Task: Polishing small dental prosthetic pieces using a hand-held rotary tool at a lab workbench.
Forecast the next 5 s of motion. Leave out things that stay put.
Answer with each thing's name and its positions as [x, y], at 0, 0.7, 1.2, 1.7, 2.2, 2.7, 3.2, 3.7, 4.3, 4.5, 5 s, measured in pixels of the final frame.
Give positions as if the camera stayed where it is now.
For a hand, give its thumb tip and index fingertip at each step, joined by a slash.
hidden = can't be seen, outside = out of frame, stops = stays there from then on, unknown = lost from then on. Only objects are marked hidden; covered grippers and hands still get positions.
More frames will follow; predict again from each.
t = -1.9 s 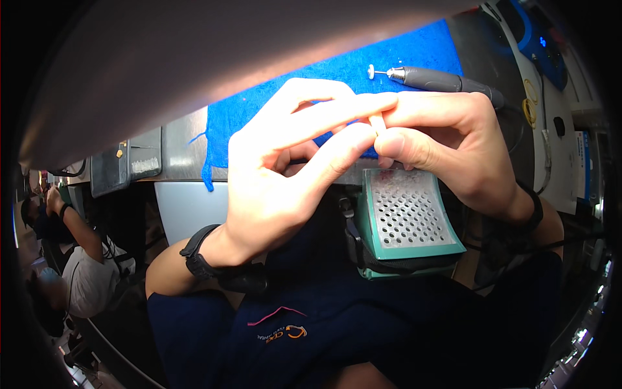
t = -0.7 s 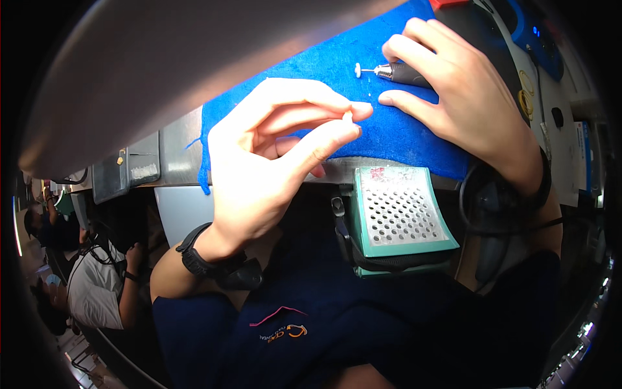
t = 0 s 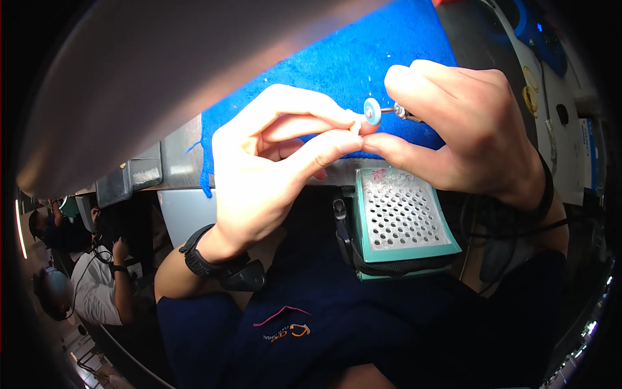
small white dental crown: [356, 127] [361, 132] [358, 133] [360, 135] [345, 134] [353, 131] [353, 134] [354, 135] stops
gray rotary handpiece with blue polishing wheel: [412, 113] [409, 126] [403, 130] [404, 130] [388, 131] [400, 124] [396, 131] [401, 126] [399, 137] [399, 140] [408, 132]
left hand: [349, 142]/[340, 111] [349, 143]/[345, 121] [344, 143]/[334, 122] [344, 143]/[337, 127] [325, 140]/[318, 126] [331, 138]/[327, 123] [333, 141]/[327, 123] [332, 141]/[328, 125] stops
right hand: [392, 137]/[400, 93] [394, 136]/[411, 113] [394, 136]/[405, 115] [396, 137]/[407, 117] [385, 137]/[389, 114] [390, 135]/[397, 109] [388, 141]/[394, 116] [391, 140]/[396, 113] [394, 140]/[400, 117] [395, 142]/[399, 121] unknown

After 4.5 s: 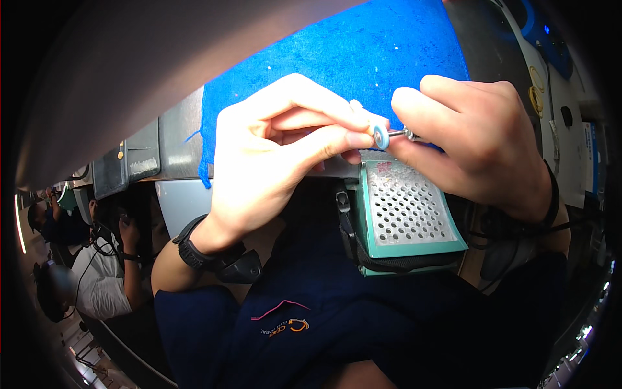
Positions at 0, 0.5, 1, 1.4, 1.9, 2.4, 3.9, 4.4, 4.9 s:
small white dental crown: [370, 130] [370, 131] [369, 119] [377, 125] [378, 126] [381, 129] [388, 125] [384, 128] [381, 121]
gray rotary handpiece with blue polishing wheel: [417, 135] [427, 128] [438, 120] [444, 122] [431, 119] [429, 122] [437, 119] [431, 128] [439, 114]
left hand: [347, 131]/[344, 118] [347, 133]/[346, 118] [358, 131]/[352, 104] [364, 135]/[364, 105] [369, 139]/[360, 107] [361, 135]/[357, 115] [371, 139]/[367, 111] [368, 142]/[362, 116] [370, 133]/[371, 110]

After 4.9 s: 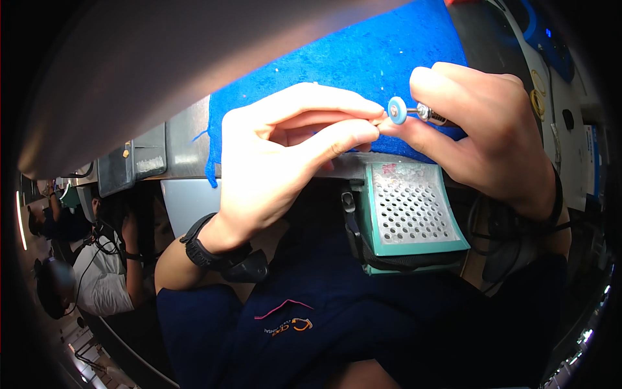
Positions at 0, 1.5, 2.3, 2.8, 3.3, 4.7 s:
small white dental crown: [376, 122] [376, 130] [376, 134] [367, 134] [364, 135] [370, 128]
gray rotary handpiece with blue polishing wheel: [433, 115] [421, 123] [420, 135] [414, 137] [409, 135] [433, 121]
left hand: [366, 133]/[367, 111] [362, 145]/[361, 120] [362, 144]/[363, 120] [350, 139]/[347, 120] [352, 148]/[349, 122] [361, 141]/[361, 108]
right hand: [408, 126]/[427, 101] [407, 136]/[426, 112] [408, 141]/[418, 117] [403, 141]/[411, 118] [396, 140]/[406, 114] [408, 129]/[413, 99]

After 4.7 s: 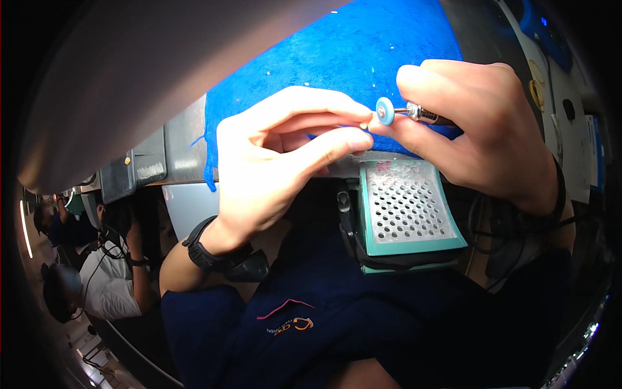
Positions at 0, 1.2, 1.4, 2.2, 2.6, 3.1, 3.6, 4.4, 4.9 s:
gray rotary handpiece with blue polishing wheel: [428, 116] [407, 121] [407, 129] [422, 119] [411, 117] [408, 130] [412, 133] [414, 137] [429, 114]
left hand: [354, 140]/[353, 106] [341, 140]/[338, 122] [342, 142]/[345, 123] [350, 139]/[345, 109] [350, 141]/[339, 116] [348, 140]/[340, 124] [351, 141]/[346, 122] [353, 138]/[346, 122] [356, 141]/[356, 109]
right hand: [403, 125]/[406, 94] [400, 131]/[408, 109] [403, 134]/[411, 114] [398, 126]/[413, 102] [397, 132]/[411, 103] [400, 134]/[411, 113] [406, 137]/[411, 114] [409, 140]/[416, 123] [405, 125]/[415, 95]

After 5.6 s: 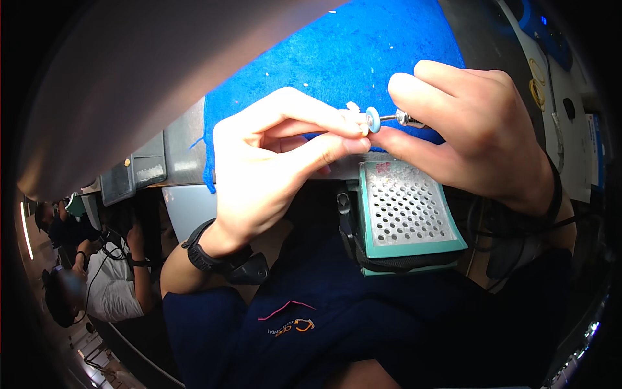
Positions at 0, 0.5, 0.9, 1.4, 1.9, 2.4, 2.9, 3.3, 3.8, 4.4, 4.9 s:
gray rotary handpiece with blue polishing wheel: [412, 120] [411, 121] [410, 135] [421, 122] [427, 118] [417, 122] [417, 133] [420, 131] [418, 131] [420, 130] [434, 104]
left hand: [347, 141]/[347, 122] [346, 139]/[340, 125] [347, 139]/[341, 126] [348, 136]/[345, 112] [362, 140]/[354, 108] [346, 139]/[345, 118] [348, 136]/[349, 119] [349, 138]/[350, 122] [356, 141]/[352, 119] [356, 141]/[354, 120] [356, 145]/[360, 123]
right hand: [401, 128]/[416, 105] [403, 129]/[418, 112] [405, 135]/[415, 117] [404, 128]/[410, 102] [406, 129]/[412, 98] [406, 132]/[413, 103] [407, 136]/[414, 114] [412, 138]/[415, 116] [403, 135]/[416, 113] [407, 134]/[417, 111] [400, 128]/[424, 99]

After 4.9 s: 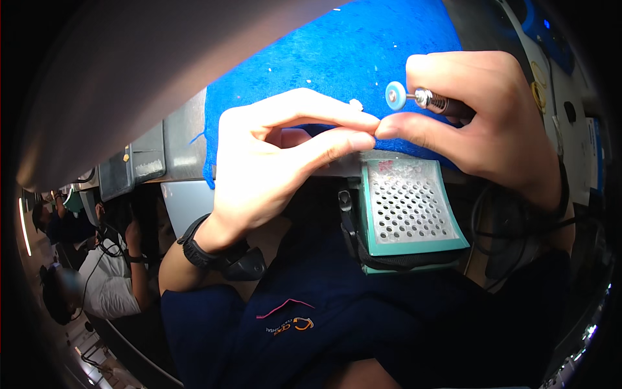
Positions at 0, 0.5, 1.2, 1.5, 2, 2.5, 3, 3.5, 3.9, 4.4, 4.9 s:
small white dental crown: [371, 127] [366, 127] [350, 126] [372, 129] [386, 132] [381, 127] [384, 129] [385, 133] [367, 134] [372, 123] [371, 126]
gray rotary handpiece with blue polishing wheel: [439, 103] [430, 117] [400, 118] [421, 132] [433, 138] [443, 123] [434, 118] [433, 134] [416, 134] [427, 120] [419, 121]
left hand: [361, 142]/[365, 119] [352, 139]/[354, 114] [335, 140]/[330, 120] [360, 142]/[358, 118] [371, 143]/[367, 122] [368, 138]/[365, 110] [366, 142]/[362, 120] [369, 140]/[364, 121] [348, 139]/[342, 123] [353, 135]/[348, 117] [351, 135]/[345, 118]
right hand: [405, 126]/[429, 98] [400, 129]/[419, 105] [385, 132]/[393, 99] [412, 135]/[422, 111] [424, 138]/[436, 117] [423, 126]/[435, 101] [419, 130]/[432, 101] [422, 136]/[433, 111] [406, 135]/[413, 112] [409, 128]/[425, 102] [406, 133]/[423, 107]

